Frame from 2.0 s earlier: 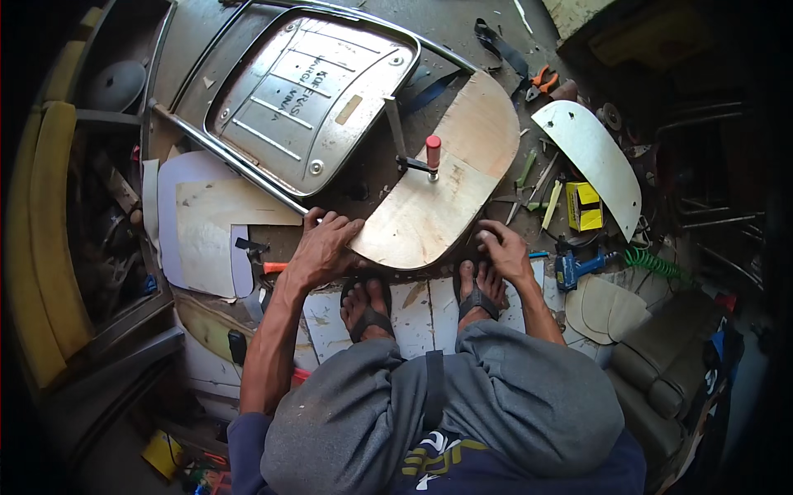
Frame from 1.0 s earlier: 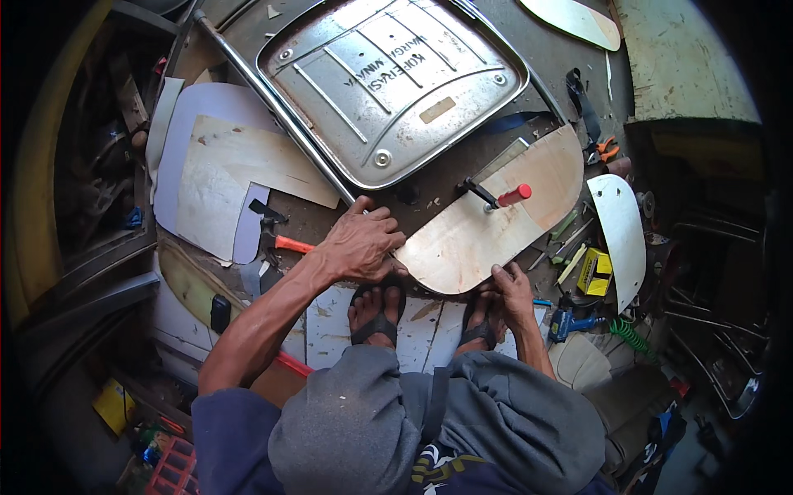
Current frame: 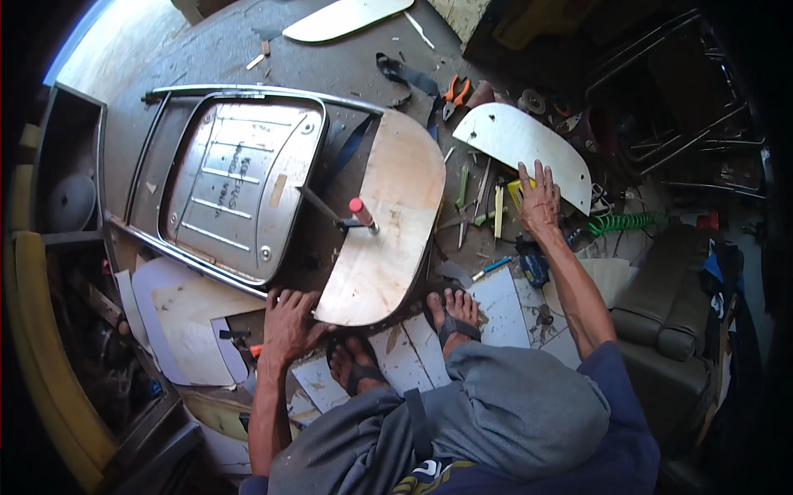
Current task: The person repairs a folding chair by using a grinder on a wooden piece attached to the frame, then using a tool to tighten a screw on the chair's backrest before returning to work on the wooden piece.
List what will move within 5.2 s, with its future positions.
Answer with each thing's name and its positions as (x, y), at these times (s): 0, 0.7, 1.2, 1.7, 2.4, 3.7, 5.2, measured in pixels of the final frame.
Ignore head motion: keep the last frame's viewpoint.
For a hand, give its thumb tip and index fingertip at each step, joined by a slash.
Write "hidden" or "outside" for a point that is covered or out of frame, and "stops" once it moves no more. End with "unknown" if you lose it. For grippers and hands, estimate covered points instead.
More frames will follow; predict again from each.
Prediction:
metal folding chair with clamped plywood backrest: (287, 204) (279, 203) (281, 197) (320, 173) stops
white curved panel with holes: (527, 146) (523, 148) (619, 206) hidden hidden hidden hidden
green angle grinder: hidden hidden (533, 137) (535, 134) (576, 219) (544, 250) (524, 251)
left hand: (333, 329)/(317, 295) (332, 333)/(313, 306) (321, 328)/(310, 306) (398, 292)/(382, 275) (527, 298)/(515, 257) (505, 325)/(501, 293) (399, 292)/(382, 282)
right hand: (524, 202)/(524, 163) (546, 193)/(546, 165) (611, 258)/(615, 252) (536, 151)/(556, 132) (560, 226)/(567, 210) (554, 244)/(535, 238) (519, 255)/(515, 246)

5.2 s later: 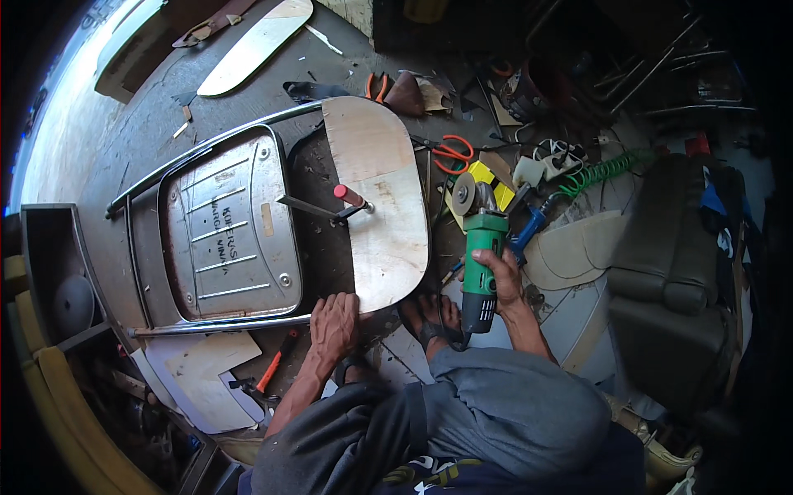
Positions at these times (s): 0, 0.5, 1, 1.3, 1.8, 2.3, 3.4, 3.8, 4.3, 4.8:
green angle grinder: (483, 247) (461, 237) (462, 219) (460, 212) (458, 204) (457, 199) (455, 187) (458, 194) stops
right hand: (478, 254)/(477, 241) (454, 241)/(457, 229) (454, 220)/(458, 209) (452, 215)/(457, 204) (451, 205)/(456, 197) (450, 198)/(455, 191) (448, 189)/(455, 179) (450, 199)/(456, 186) (445, 198)/(458, 186) (446, 199)/(465, 188)

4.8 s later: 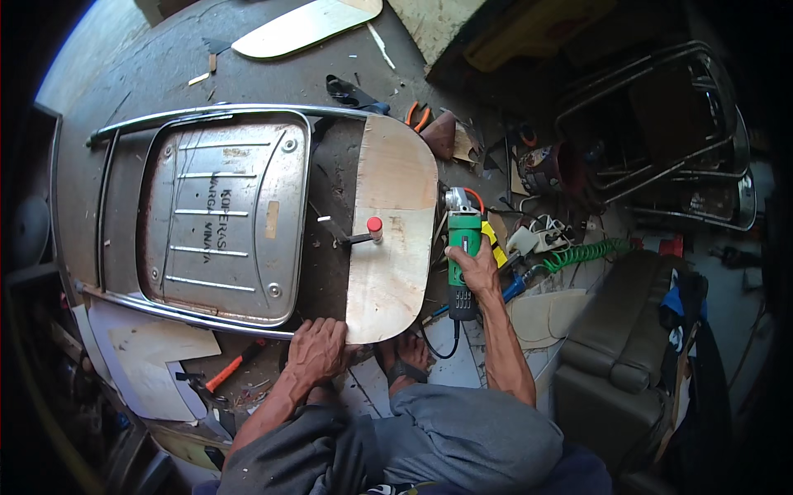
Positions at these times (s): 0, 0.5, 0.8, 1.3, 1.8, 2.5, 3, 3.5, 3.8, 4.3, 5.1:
green angle grinder: (463, 245) (453, 240) (452, 239) (451, 237) (452, 233) (453, 230) (456, 233) (451, 226) (456, 233) (452, 223) (456, 226)
right hand: (448, 248)/(465, 240) (439, 247)/(464, 232) (439, 244)/(463, 232) (438, 242)/(464, 228) (439, 239)/(467, 221) (441, 236)/(468, 215) (443, 240)/(469, 218) (442, 235)/(469, 212) (443, 238)/(470, 216) (440, 232)/(471, 207) (444, 233)/(466, 216)

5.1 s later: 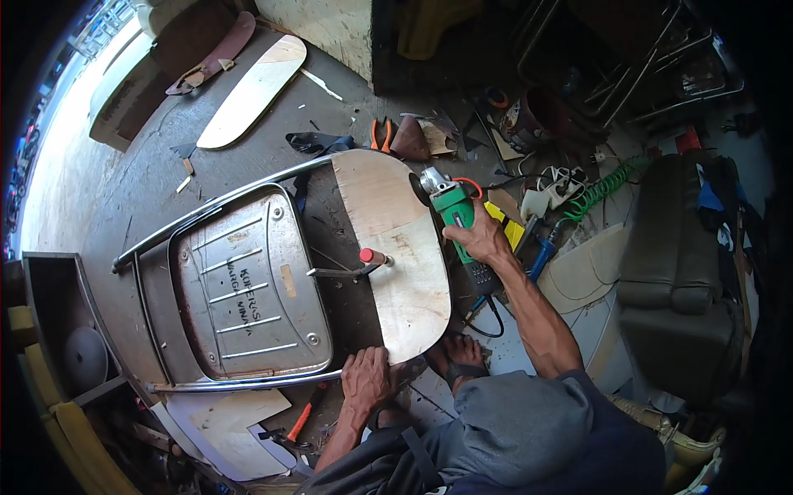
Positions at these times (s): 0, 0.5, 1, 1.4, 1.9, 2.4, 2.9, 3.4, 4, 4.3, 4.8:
green angle grinder: (458, 219) (451, 209) (462, 214) (455, 208) (457, 206) (457, 207) (453, 199) (457, 209) (458, 214) (464, 234) (466, 244)
right hand: (448, 231)/(466, 204) (442, 222)/(460, 196) (451, 227)/(471, 198) (447, 223)/(465, 193) (448, 219)/(466, 187) (448, 221)/(467, 191) (449, 216)/(470, 187) (453, 227)/(475, 192) (452, 231)/(475, 202) (457, 248)/(480, 227) (457, 260)/(481, 237)

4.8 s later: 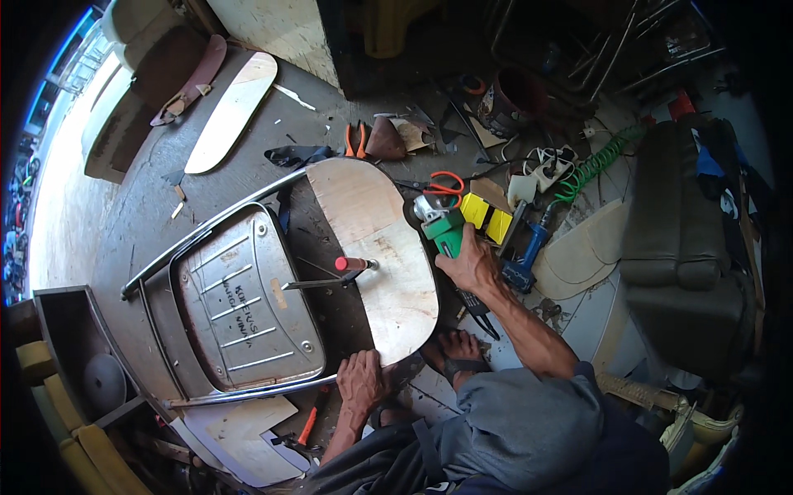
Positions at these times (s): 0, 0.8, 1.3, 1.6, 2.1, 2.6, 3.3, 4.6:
green angle grinder: (450, 239) (445, 233) (449, 241) (457, 239) (447, 236) (436, 219) (439, 215) (495, 304)
right hand: (441, 256)/(465, 230) (441, 256)/(463, 228) (442, 260)/(463, 234) (445, 261)/(465, 233) (441, 254)/(463, 227) (432, 242)/(455, 203) (438, 235)/(456, 200) (483, 317)/(487, 287)

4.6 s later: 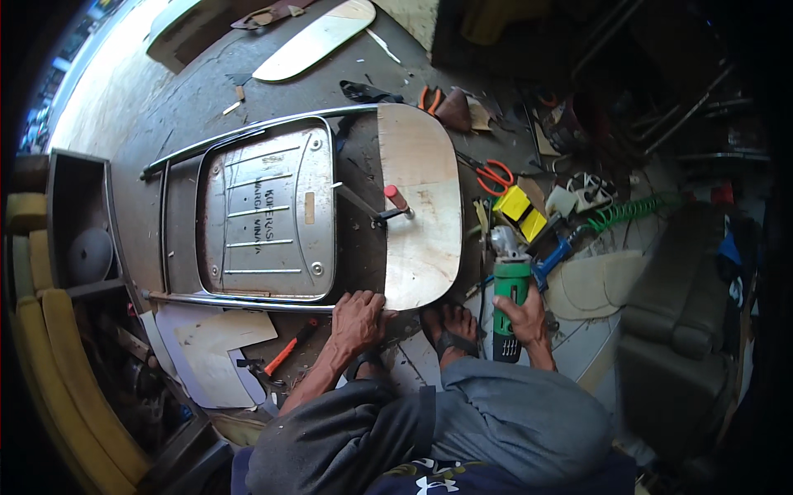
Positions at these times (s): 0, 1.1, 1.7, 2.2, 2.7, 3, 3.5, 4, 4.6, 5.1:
metal folding chair with clamped plywood backrest: (305, 210) (304, 214) (303, 215) (303, 215) (303, 211) (305, 207) (304, 214) (302, 212) (277, 181) (246, 81)
green angle grinder: (509, 292) (518, 287) (508, 275) (521, 251) (533, 209) (537, 170) (541, 168) (547, 179) stops
left hand: (391, 315)/(376, 309) (394, 313)/(381, 297) (488, 349)/(519, 321) (489, 351)/(517, 324) (397, 318)/(392, 285) (394, 316)/(386, 283) (377, 311)/(383, 285) (359, 294)/(342, 258) (197, 255)/(155, 186) unknown
right hand: (495, 299)/(507, 275) (523, 281)/(514, 268) (541, 254)/(516, 245) (532, 250)/(504, 238) (523, 215)/(521, 204) (525, 179)/(540, 168) (535, 177)/(544, 164) (440, 240)/(442, 229) (470, 209)/(461, 192) unknown

